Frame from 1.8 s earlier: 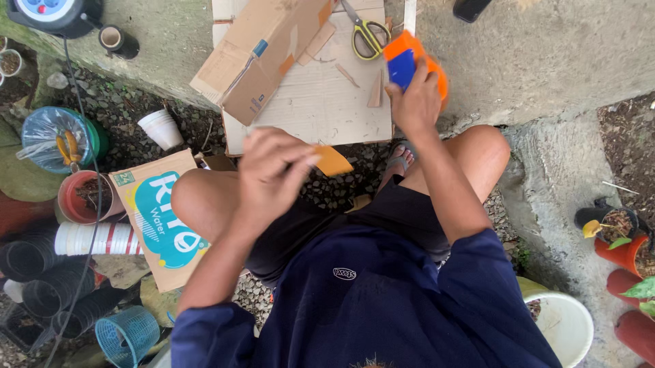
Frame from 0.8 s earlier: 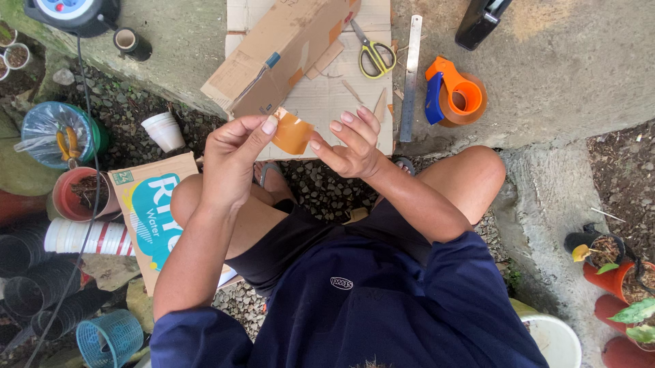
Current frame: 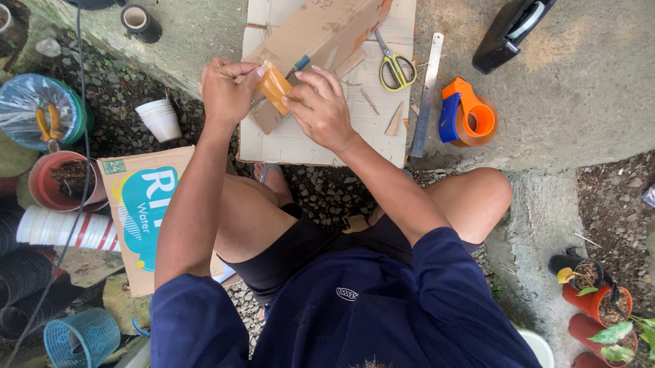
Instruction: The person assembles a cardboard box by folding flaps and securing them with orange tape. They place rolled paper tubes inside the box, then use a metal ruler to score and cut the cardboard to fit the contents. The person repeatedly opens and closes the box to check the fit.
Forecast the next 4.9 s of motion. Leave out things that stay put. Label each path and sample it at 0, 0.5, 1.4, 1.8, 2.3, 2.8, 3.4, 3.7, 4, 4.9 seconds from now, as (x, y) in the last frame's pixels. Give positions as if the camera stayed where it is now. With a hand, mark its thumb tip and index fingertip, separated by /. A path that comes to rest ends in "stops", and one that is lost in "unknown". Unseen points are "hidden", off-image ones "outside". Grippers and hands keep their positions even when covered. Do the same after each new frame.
long cardboard box with paper tubes: (315, 46) (307, 46) (298, 60) (298, 58) (299, 54) (304, 48) (305, 45) (304, 45) (306, 44) (315, 39)
left hand: (263, 71)/(257, 64) (266, 83)/(259, 74) (277, 125)/(264, 126) (270, 115)/(268, 121) (268, 113)/(270, 112) (263, 108)/(266, 102) (269, 105)/(269, 95) (277, 104)/(270, 95) (276, 105)/(270, 96) (285, 111)/(279, 105)
right hand: (290, 107)/(285, 99) (287, 108)/(283, 101) (293, 114)/(290, 108) (295, 112)/(288, 105) (290, 113)/(285, 109) (287, 111)/(282, 109) (289, 109)/(281, 99) (295, 113)/(281, 98) (301, 109)/(295, 85) (299, 102)/(281, 83)

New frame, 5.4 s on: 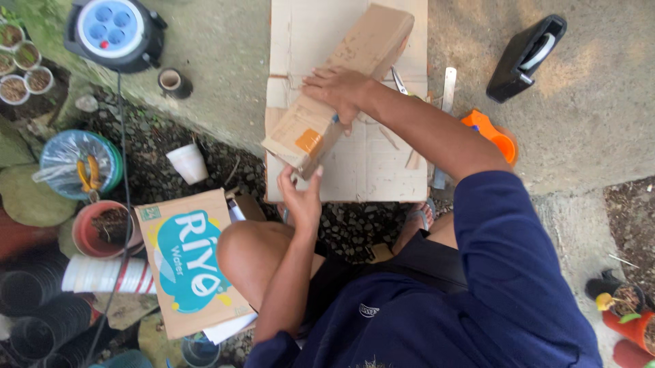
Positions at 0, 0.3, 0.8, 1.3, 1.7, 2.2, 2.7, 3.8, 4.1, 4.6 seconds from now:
long cardboard box with paper tubes: (343, 87) (342, 82) (327, 31) (363, 124) (367, 120) (387, 115) (391, 106) (403, 116) (414, 124) (407, 122)
left hand: (318, 170)/(297, 164) (283, 183)/(268, 175) (276, 167)/(251, 152) (343, 171)/(313, 130) (354, 197)/(340, 145) (376, 182)/(373, 149) (388, 183)/(391, 155) (389, 190)/(391, 171) (395, 199)/(388, 170) (383, 194)/(380, 170)
right hand: (353, 135)/(298, 89) (346, 127)/(289, 106) (372, 92)/outside (362, 189)/(346, 164) (390, 164)/(382, 126) (388, 155)/(410, 107) (361, 171)/(409, 136) (402, 181)/(429, 161) (418, 186)/(425, 175) (408, 197)/(425, 181)

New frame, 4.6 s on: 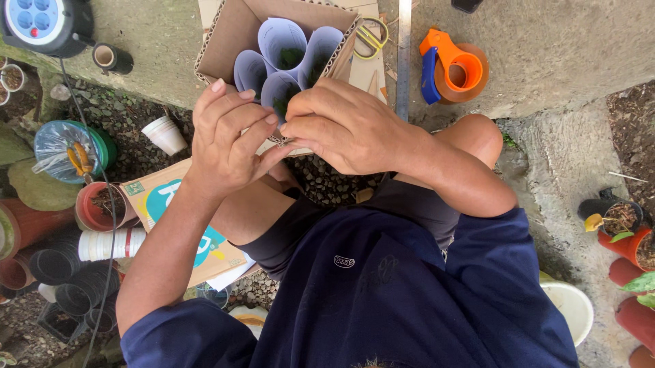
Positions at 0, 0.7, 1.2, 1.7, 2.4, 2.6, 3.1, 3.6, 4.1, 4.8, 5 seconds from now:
long cardboard box with paper tubes: (281, 63) (276, 61) (249, 63) (224, 73) (253, 11) (255, 28) (271, 52) (283, 69) (263, 98) stops
orange and blue tape dispenser: (453, 68) (453, 68) (453, 68) (453, 68) (453, 61) (452, 62) (448, 52) (367, 130) (337, 188) (334, 198) (341, 200)
left hand: (294, 144)/(273, 120) (294, 138)/(280, 122) (246, 127)/(216, 109) (221, 89)/(192, 90) (171, 38)/(183, 50) (173, 72)/(189, 81) (232, 128)/(245, 121) (253, 150)/(228, 151) (309, 185)/(311, 172) (298, 175)/(299, 170) (282, 165)/(283, 161)
right hand: (293, 146)/(288, 128) (289, 137)/(292, 118) (335, 121)/(348, 98) (338, 127)/(354, 98) (419, 64)/(456, 39) (416, 66)/(466, 44) (441, 51)/(457, 54) (359, 159)/(379, 128) (343, 212)/(355, 179) (337, 222)/(353, 192) (343, 223)/(360, 195)

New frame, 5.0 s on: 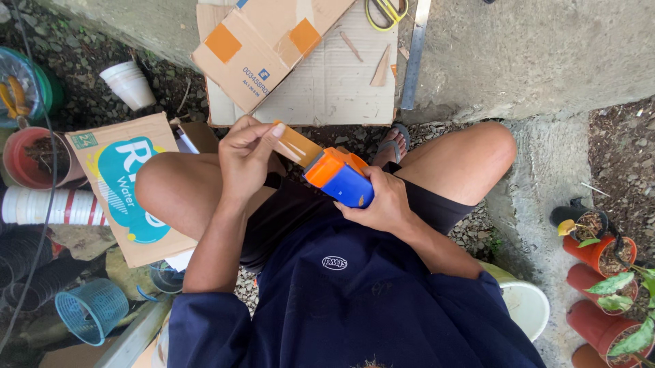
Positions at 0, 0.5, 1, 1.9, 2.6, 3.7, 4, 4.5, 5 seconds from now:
long cardboard box with paper tubes: (271, 43) (271, 43) (271, 43) (271, 43) (275, 38) (278, 32) (281, 31) stops
orange and blue tape dispenser: (340, 177) (340, 142) (452, 41) (470, 54) stops
strip of orange tape: (295, 145) (384, 213) (272, 130) (314, 156) (301, 106) (269, 90) (268, 89) (266, 86) (276, 98)
left hand: (282, 128)/(283, 124) (371, 219)/(379, 212) (240, 146)/(257, 129) (295, 168)/(302, 151) (278, 109)/(250, 105) (267, 107)/(261, 101) stops
right hand: (338, 203)/(360, 174) (331, 168)/(358, 155) (428, 44)/(459, 43) (322, 160)/(326, 157) (314, 116)/(310, 119) (270, 91)/(271, 100) (269, 89)/(271, 99) (269, 88)/(268, 97) (291, 70)/(289, 87)

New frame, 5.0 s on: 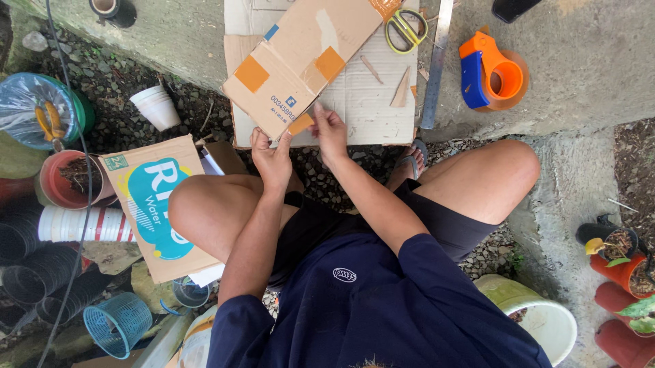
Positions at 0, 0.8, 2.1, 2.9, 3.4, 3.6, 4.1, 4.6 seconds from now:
long cardboard box with paper tubes: (309, 59) (310, 60) (325, 39) (324, 31) outside outside outside (334, 43)
strip of orange tape: (301, 124) (287, 111) (293, 112) (293, 112) hidden hidden hidden hidden
left hand: (289, 129)/(282, 125) (292, 131)/(283, 123) (292, 131)/(286, 126) (285, 122)/(279, 120) (380, 29)/(369, 11) (407, 96)/(409, 59) (340, 127)/(291, 69) (346, 125)/(264, 6)
right hand: (313, 93)/(311, 109) (309, 131)/(297, 116) (320, 112)/(300, 85) (325, 105)/(317, 61) (351, 2)/outside (361, 25)/outside (397, 72)/outside (354, 103)/outside

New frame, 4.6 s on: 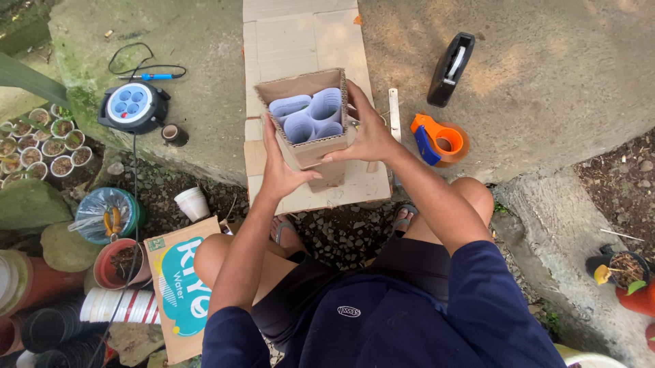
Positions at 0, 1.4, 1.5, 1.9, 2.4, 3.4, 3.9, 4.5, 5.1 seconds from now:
long cardboard box with paper tubes: (307, 125) (322, 134) (322, 134) (322, 134) (322, 134) (322, 134) (305, 119) (279, 118) (145, 171)
RIYO Water cardboard sheet: (186, 288) (186, 288) (186, 288) (198, 280) (137, 301) (501, 107) (509, 97) (390, 117) (326, 129)
left hand: (326, 178)/(263, 112) (167, 233)/(156, 220) (139, 292)/(133, 287) (256, 303)/(219, 301) (157, 366)/(145, 353) (280, 213)/(267, 157) (322, 181)/(263, 114) (282, 175)/(222, 107) (164, 225)/(95, 192)
right hand: (326, 159)/(343, 76) (414, 151)/(437, 118) (390, 190)/(402, 165) (270, 248)/(264, 243) (306, 218)/(301, 214) (489, 182)/(506, 163) (473, 168)/(489, 157) (436, 133)/(446, 119) (363, 124)/(366, 110)

